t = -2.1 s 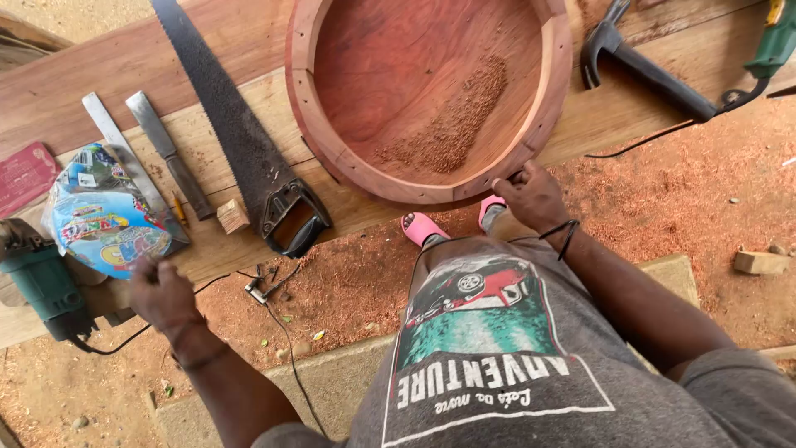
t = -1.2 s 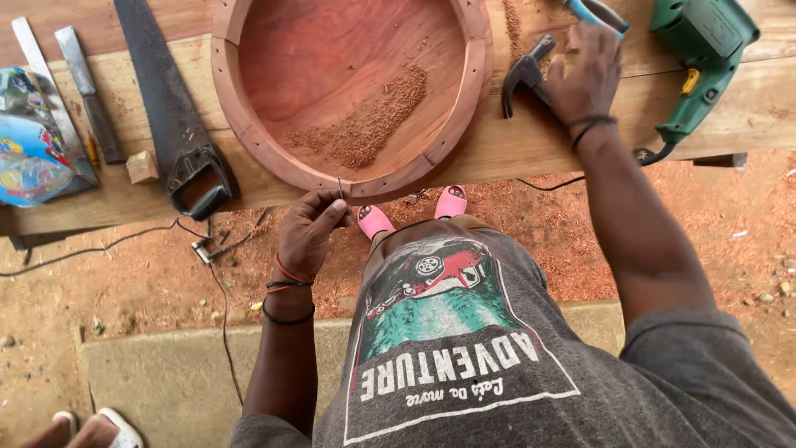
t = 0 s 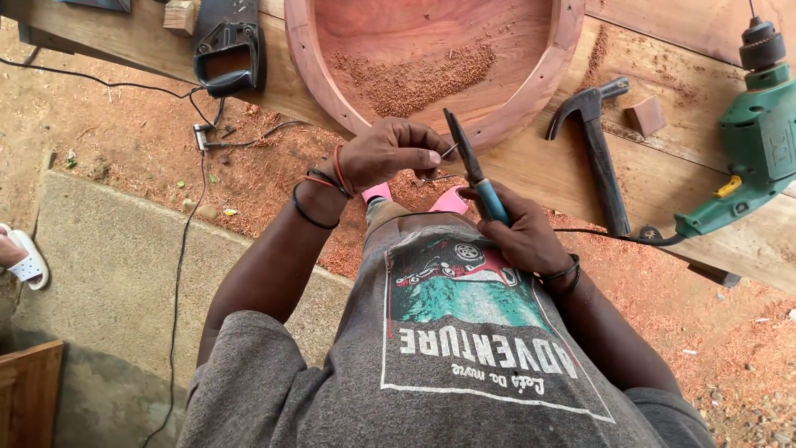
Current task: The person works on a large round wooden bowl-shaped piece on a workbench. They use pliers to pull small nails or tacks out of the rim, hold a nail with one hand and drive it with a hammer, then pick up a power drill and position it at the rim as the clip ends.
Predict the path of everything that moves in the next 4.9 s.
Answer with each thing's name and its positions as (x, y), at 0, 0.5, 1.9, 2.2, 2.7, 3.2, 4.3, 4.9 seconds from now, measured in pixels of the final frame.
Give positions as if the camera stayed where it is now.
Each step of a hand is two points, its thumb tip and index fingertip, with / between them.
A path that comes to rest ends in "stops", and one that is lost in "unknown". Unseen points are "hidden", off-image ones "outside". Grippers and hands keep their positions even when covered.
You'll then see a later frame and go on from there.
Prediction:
blue-handled pliers: (478, 178) (462, 181) (477, 166) (472, 166) (472, 165) (468, 167) (484, 166) (493, 167)
small thin nail: (448, 152) (443, 167) (450, 159) (447, 158) (459, 153) (457, 156) (472, 154) (484, 153)
left hand: (436, 161)/(448, 157) (431, 174)/(441, 173) (339, 96)/(350, 93) (436, 146)/(444, 148) (450, 156)/(457, 154) (447, 160)/(456, 155) (462, 159)/(469, 157) (478, 160)/(475, 163)
right hand: (483, 228)/(464, 191) (475, 228)/(452, 200) (490, 211)/(466, 188) (487, 212)/(465, 187) (488, 211)/(465, 185) (483, 220)/(461, 175) (475, 208)/(471, 175) (477, 216)/(472, 200)

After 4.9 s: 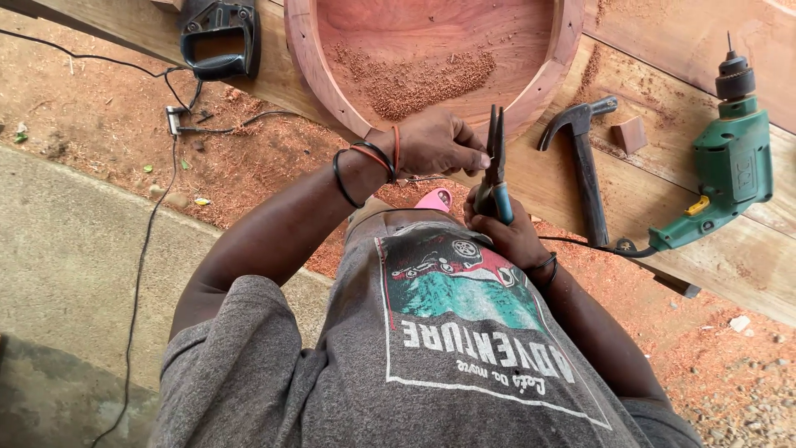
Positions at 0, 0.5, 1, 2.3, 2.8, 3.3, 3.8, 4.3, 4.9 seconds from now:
blue-handled pliers: (495, 174) (501, 177) (487, 173) (516, 179) (513, 185) (506, 182) (506, 182) (500, 180) (498, 178)
right hand: (476, 222)/(470, 206) (480, 222)/(472, 198) (473, 217)/(479, 207) (494, 208)/(487, 198) (489, 206)/(485, 183) (488, 205)/(487, 175) (488, 207)/(490, 178) (479, 207)/(482, 191) (473, 208)/(479, 192)

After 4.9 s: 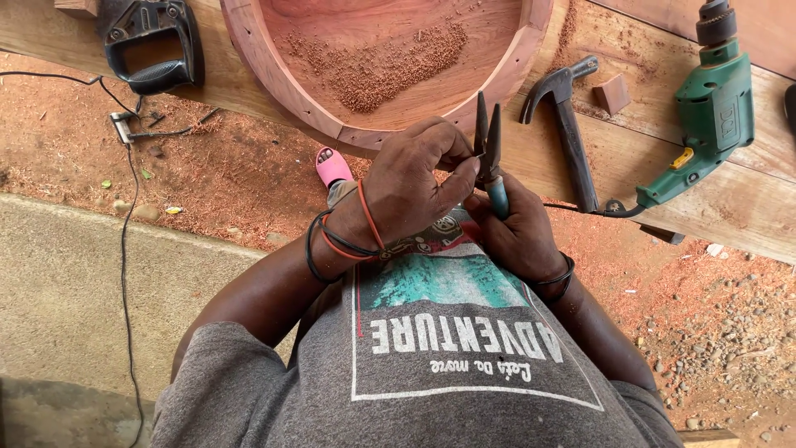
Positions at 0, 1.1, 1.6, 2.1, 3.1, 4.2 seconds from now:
claw hammer: (570, 124) (570, 124) (570, 124) (570, 124) (570, 124) (533, 194)
blue-handled pliers: (489, 167) (486, 163) (480, 154) (508, 156) hidden hidden
small thin nail: (480, 156) (474, 151) (465, 143) (441, 160) (402, 188) (360, 120)
left hand: (475, 168)/(463, 163) (469, 163)/(456, 158) (463, 153)/(455, 146) (444, 139)/(443, 132) (400, 197)/(400, 181) (358, 121)/(365, 115)
right hand: (467, 203)/(471, 184) (466, 213)/(460, 195) (454, 191)/(469, 189) (478, 193)/(481, 178) unknown

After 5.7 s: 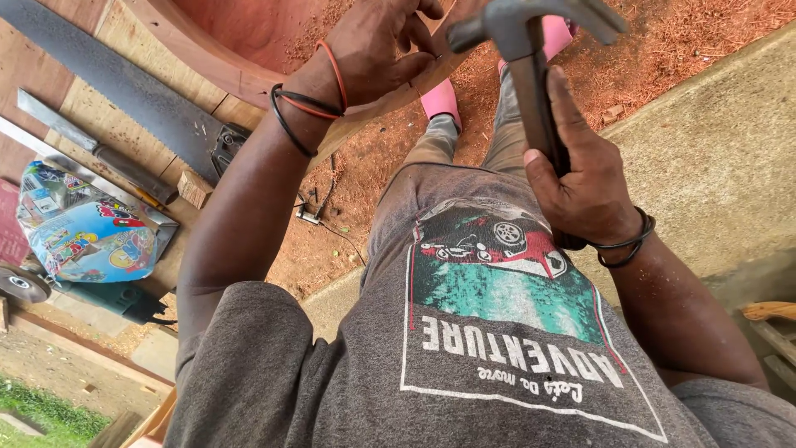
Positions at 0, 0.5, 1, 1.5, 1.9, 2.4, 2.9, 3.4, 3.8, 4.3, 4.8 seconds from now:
claw hammer: (532, 93) (522, 104) (520, 103) (515, 103) (566, 89) (553, 98) (527, 102) (524, 97) (592, 89) (586, 87) (567, 90)
left hand: (428, 59)/(433, 13) (427, 61)/(432, 18) (419, 89)/(403, 60) (416, 86)/(399, 65) (414, 84)/(399, 65) (416, 87)/(400, 64) (415, 82)/(400, 65) stops
right hand: (531, 152)/(560, 69) (525, 153)/(555, 78) (525, 153)/(555, 82) (521, 158)/(549, 87) (541, 158)/(587, 92) (530, 160)/(569, 92) (518, 164)/(549, 94) (509, 165)/(529, 99) (537, 166)/(596, 108) (533, 166)/(593, 111) (525, 166)/(571, 113)

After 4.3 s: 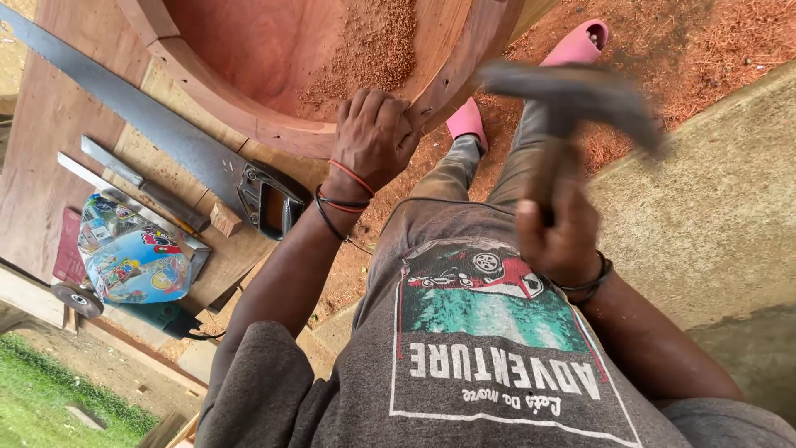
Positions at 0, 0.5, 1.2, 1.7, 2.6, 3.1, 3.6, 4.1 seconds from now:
claw hammer: (550, 152) (534, 153) (509, 147) (508, 152) (489, 154) (493, 157) (495, 158) (511, 159)
right hand: (530, 207)/(585, 157) (524, 206)/(563, 158) (514, 202)/(540, 141) (514, 204)/(539, 144) (499, 202)/(515, 142) (501, 202)/(517, 142) (505, 206)/(523, 145) (513, 204)/(543, 143)

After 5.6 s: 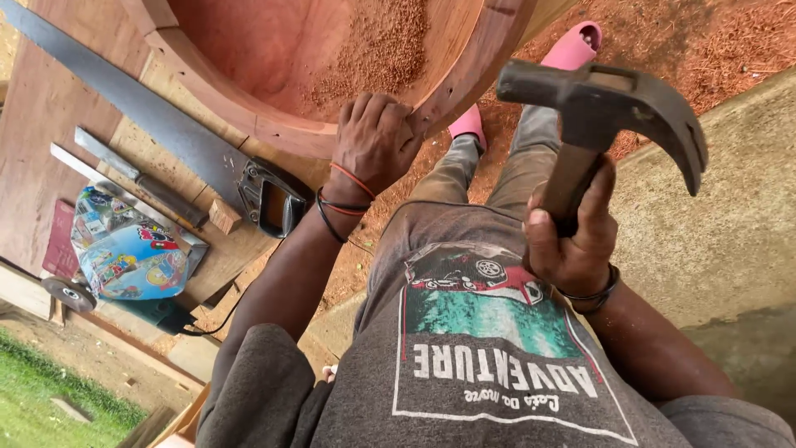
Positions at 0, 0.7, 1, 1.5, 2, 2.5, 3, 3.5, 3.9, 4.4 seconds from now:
claw hammer: (577, 168) (498, 160) (489, 165) (480, 170) (649, 159) (589, 187) (669, 274) (687, 289) (647, 262) (548, 225)
long dark metal nail punch: hidden hidden hidden hidden hidden (264, 108) (264, 108) (264, 108) (279, 118) (287, 155)
left hand: (421, 134)/(406, 112) (420, 137)/(405, 117) (422, 137)/(408, 114) (422, 140)/(404, 117) (421, 141)/(406, 120) (316, 161)/(309, 158) (275, 166)/(276, 164) (271, 169)/(274, 159) (267, 157)/(268, 151) (273, 174)/(276, 170)
right hand: (535, 213)/(582, 159) (505, 214)/(519, 154) (506, 214)/(528, 156) (492, 214)/(501, 155) (607, 213)/(637, 171) (569, 241)/(585, 201) (637, 309)/(651, 284) (651, 319)/(665, 300) (615, 296)/(634, 266) (528, 265)/(550, 230)

